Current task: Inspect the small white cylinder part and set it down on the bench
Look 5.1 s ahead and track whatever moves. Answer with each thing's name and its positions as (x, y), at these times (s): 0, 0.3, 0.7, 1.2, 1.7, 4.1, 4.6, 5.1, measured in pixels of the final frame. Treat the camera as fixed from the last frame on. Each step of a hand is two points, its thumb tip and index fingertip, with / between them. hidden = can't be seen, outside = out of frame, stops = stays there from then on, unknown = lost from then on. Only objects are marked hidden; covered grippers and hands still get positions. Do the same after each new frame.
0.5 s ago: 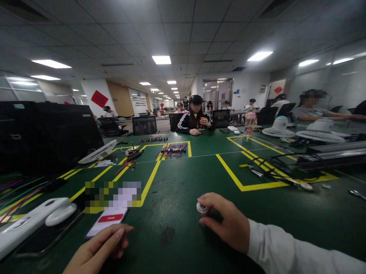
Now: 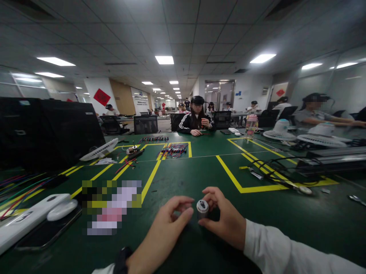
small white-topped metal cylinder: (202, 210) (203, 209) (204, 210) (267, 198) hidden (314, 198) (208, 211) (203, 210)
tiny dark metal nut: (202, 204) (201, 207) (199, 213) (196, 219) (196, 219) hidden hidden (203, 205)
left hand: (191, 209)/(195, 205) (200, 198)/(203, 199) (195, 222)/(203, 214) (154, 218)/(158, 216) (136, 226)/(137, 228) (136, 230)/(138, 231) (135, 230)/(137, 232) (193, 214)/(194, 202)
right hand: (203, 222)/(204, 194) (204, 222)/(206, 195) (204, 223)/(205, 197) (266, 204)/(266, 187) (274, 209)/(270, 193) (312, 201)/(324, 195) (214, 219)/(210, 203) (205, 223)/(203, 201)

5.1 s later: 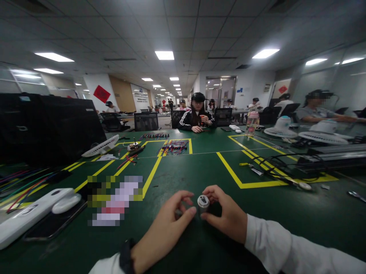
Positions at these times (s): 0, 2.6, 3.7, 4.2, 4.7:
small white-topped metal cylinder: (203, 205) hidden hidden hidden (267, 190)
left hand: (193, 208)/(194, 197) (136, 220)/(139, 223) stops

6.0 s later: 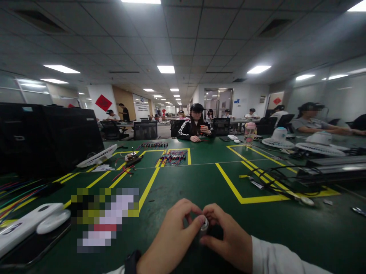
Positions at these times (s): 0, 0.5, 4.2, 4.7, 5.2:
small white-topped metal cylinder: (204, 228) (210, 226) hidden (230, 216) (200, 227)
left hand: (202, 217)/(205, 219) (197, 221)/(199, 225) unknown
right hand: (204, 242)/(201, 219) (215, 240)/(209, 222) unknown

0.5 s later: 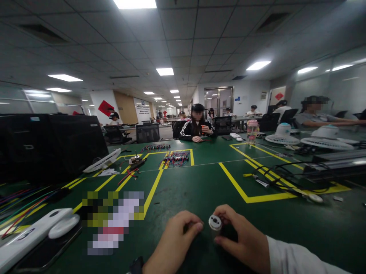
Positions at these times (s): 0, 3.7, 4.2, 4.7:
small white-topped metal cylinder: (215, 227) hidden (235, 216) (204, 228)

